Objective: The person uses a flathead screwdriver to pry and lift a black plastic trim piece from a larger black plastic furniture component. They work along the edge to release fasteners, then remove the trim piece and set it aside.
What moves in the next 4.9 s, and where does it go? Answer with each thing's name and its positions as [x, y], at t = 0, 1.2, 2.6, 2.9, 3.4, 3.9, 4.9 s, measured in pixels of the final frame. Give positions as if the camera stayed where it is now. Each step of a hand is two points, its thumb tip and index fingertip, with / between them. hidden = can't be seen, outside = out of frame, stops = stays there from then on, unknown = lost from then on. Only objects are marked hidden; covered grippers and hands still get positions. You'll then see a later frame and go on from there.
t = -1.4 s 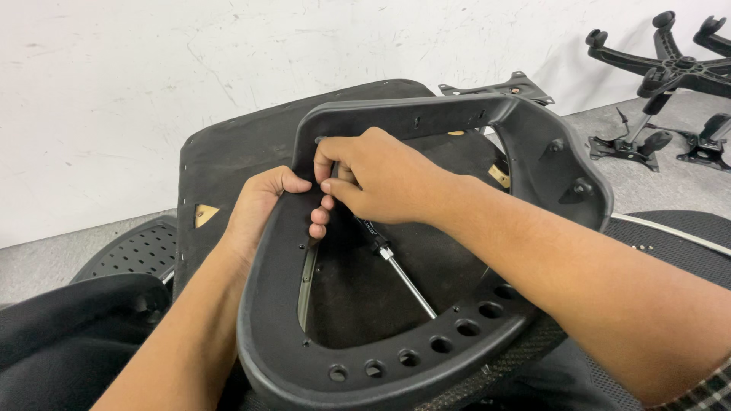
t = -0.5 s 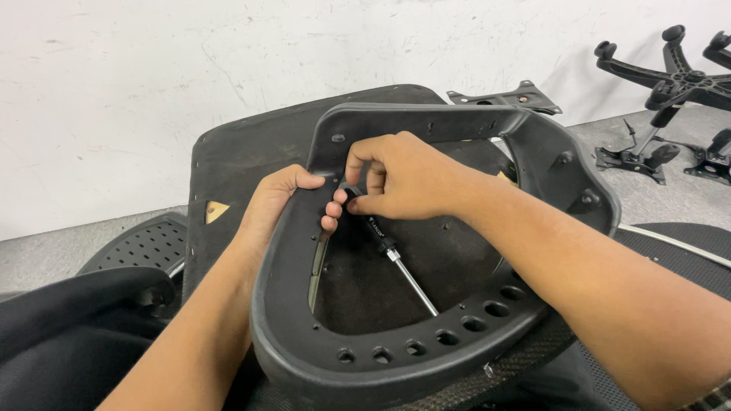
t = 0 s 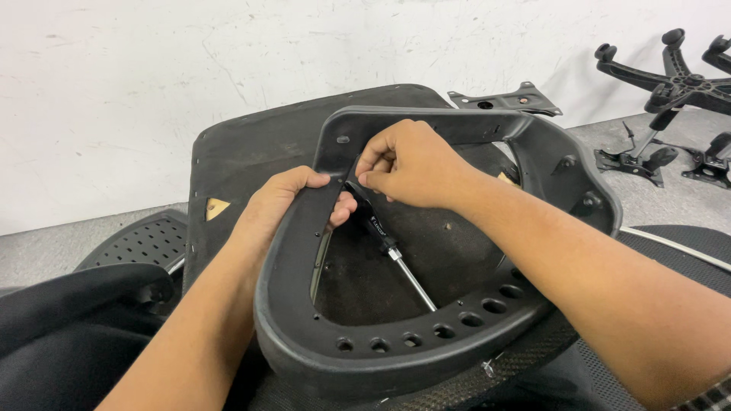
right hand: [364, 181]/[365, 181] [365, 186]/[365, 185] [350, 184]/[346, 180] [352, 185]/[350, 181] [357, 174]/[359, 173] [355, 179]/[353, 178] [349, 175]/[351, 176]

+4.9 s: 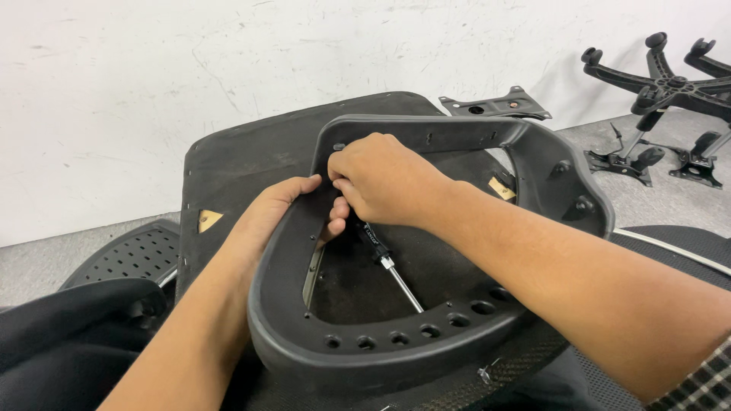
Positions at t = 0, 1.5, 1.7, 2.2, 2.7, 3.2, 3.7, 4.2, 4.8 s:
black-handled screwdriver: [385, 260] [385, 260] [385, 260] [385, 260] [395, 262] [419, 252] [417, 220] [401, 161] [378, 145]
black plastic armrest frame with holes: [431, 317] [433, 314] [433, 311] [435, 313] [440, 309] [445, 313] [426, 320] [419, 314] [413, 308]
left hand: [313, 178]/[337, 192] [321, 202]/[328, 199] [328, 204]/[327, 209] [335, 222]/[308, 210] [331, 207]/[305, 204] [324, 183]/[327, 197] [319, 196]/[333, 211] [313, 208]/[332, 211] [304, 213]/[326, 206]
right hand: [340, 182]/[342, 183] [373, 192]/[352, 201] [360, 215]/[355, 212] [371, 206]/[373, 209] [368, 220]/[367, 204] [378, 218]/[365, 197] [370, 159]/[359, 131] [387, 87]/[387, 45] [384, 94]/[395, 44]

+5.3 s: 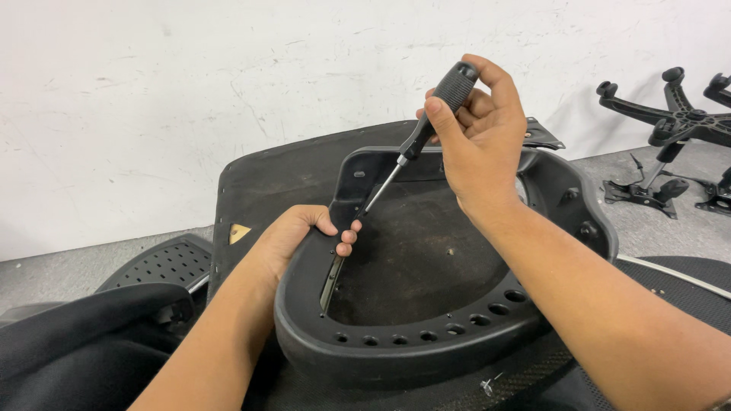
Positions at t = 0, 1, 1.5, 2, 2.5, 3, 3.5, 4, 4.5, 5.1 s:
black-handled screwdriver: [413, 145] [408, 143] [384, 134] [384, 134] [380, 134] [383, 129] [403, 129] [407, 132] [420, 143] [428, 149]
left hand: [333, 230]/[353, 224] [332, 235]/[354, 226] [333, 234]/[355, 228] [334, 234]/[355, 227] [334, 235]/[356, 227] [336, 232]/[355, 226] [333, 233]/[355, 225] [332, 232]/[355, 226] [336, 230]/[355, 227] [353, 211]/[350, 227]
right hand: [431, 99]/[460, 59] [415, 105]/[454, 46] [405, 89]/[420, 39] [402, 93]/[419, 43] [387, 93]/[406, 38] [379, 117]/[403, 65] [394, 117]/[396, 117] [399, 118]/[400, 125] [415, 126]/[411, 146] [420, 130]/[417, 151]

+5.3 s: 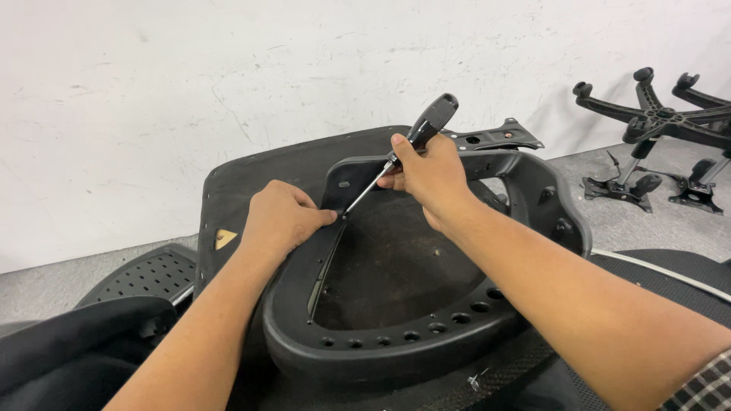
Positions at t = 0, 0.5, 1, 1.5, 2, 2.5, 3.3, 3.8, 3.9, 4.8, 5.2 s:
black-handled screwdriver: [404, 152] [403, 151] [406, 155] [412, 159] [413, 166] [436, 155] stops
left hand: [333, 217]/[314, 220] [341, 221]/[329, 218] [336, 217]/[334, 204] [333, 217]/[336, 210] [334, 215]/[332, 210] [334, 225]/[330, 212] [346, 229]/[341, 218] [344, 226]/[341, 218] [342, 227]/[339, 220] [334, 221]/[336, 220] [337, 217]/[340, 216]
right hand: [396, 136]/[395, 156] [393, 136]/[393, 158] [397, 138]/[397, 160] [404, 143]/[402, 162] [406, 148]/[406, 167] [436, 135]/[429, 157] stops

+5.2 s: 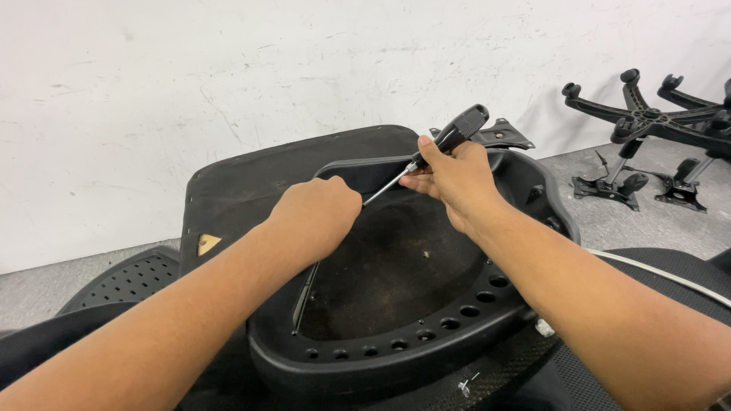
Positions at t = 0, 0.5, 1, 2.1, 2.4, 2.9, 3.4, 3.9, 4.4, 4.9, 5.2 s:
black-handled screwdriver: [425, 155] [423, 156] [422, 155] [413, 138] [430, 130] [456, 122] [486, 124] [526, 136] [504, 143] [496, 146] [497, 148]
black plastic armrest frame with holes: [402, 331] [402, 335] [401, 332] [399, 325] [399, 325] [399, 325] [399, 325] [411, 316] [415, 325] stops
left hand: [329, 222]/[332, 221] [330, 229]/[329, 231] [348, 228]/[329, 236] [460, 141]/[443, 158] [488, 123]/[477, 144] [511, 113]/[501, 128] [519, 143]/[517, 152] [545, 167]/[518, 176] [524, 174]/[504, 179] [513, 167]/[494, 187] [518, 162]/[495, 183]
right hand: [425, 136]/[419, 158] [423, 135]/[417, 157] [423, 135]/[417, 157] [460, 145]/[448, 151] [491, 142]/[474, 133] [520, 130]/[522, 120] [535, 154]/[539, 153] [567, 209]/[566, 212] [566, 281]/[562, 278] [563, 288]/[561, 286] [562, 285]/[561, 280]

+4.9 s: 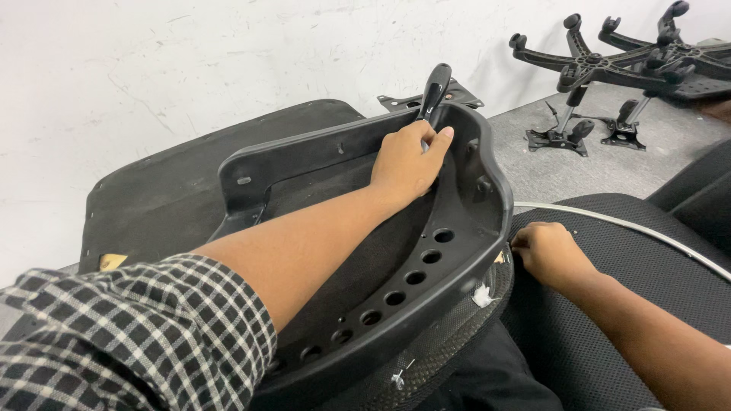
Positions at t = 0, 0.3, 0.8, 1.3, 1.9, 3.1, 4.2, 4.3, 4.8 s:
black-handled screwdriver: [429, 112] [432, 114] [431, 115] [426, 113] [427, 114] [426, 110] [419, 110] stops
left hand: [448, 133]/[434, 157] [453, 127]/[436, 152] [451, 127]/[436, 157] [445, 117]/[434, 161] [440, 113]/[432, 159] [465, 155]/[439, 152] [441, 139]/[433, 147] stops

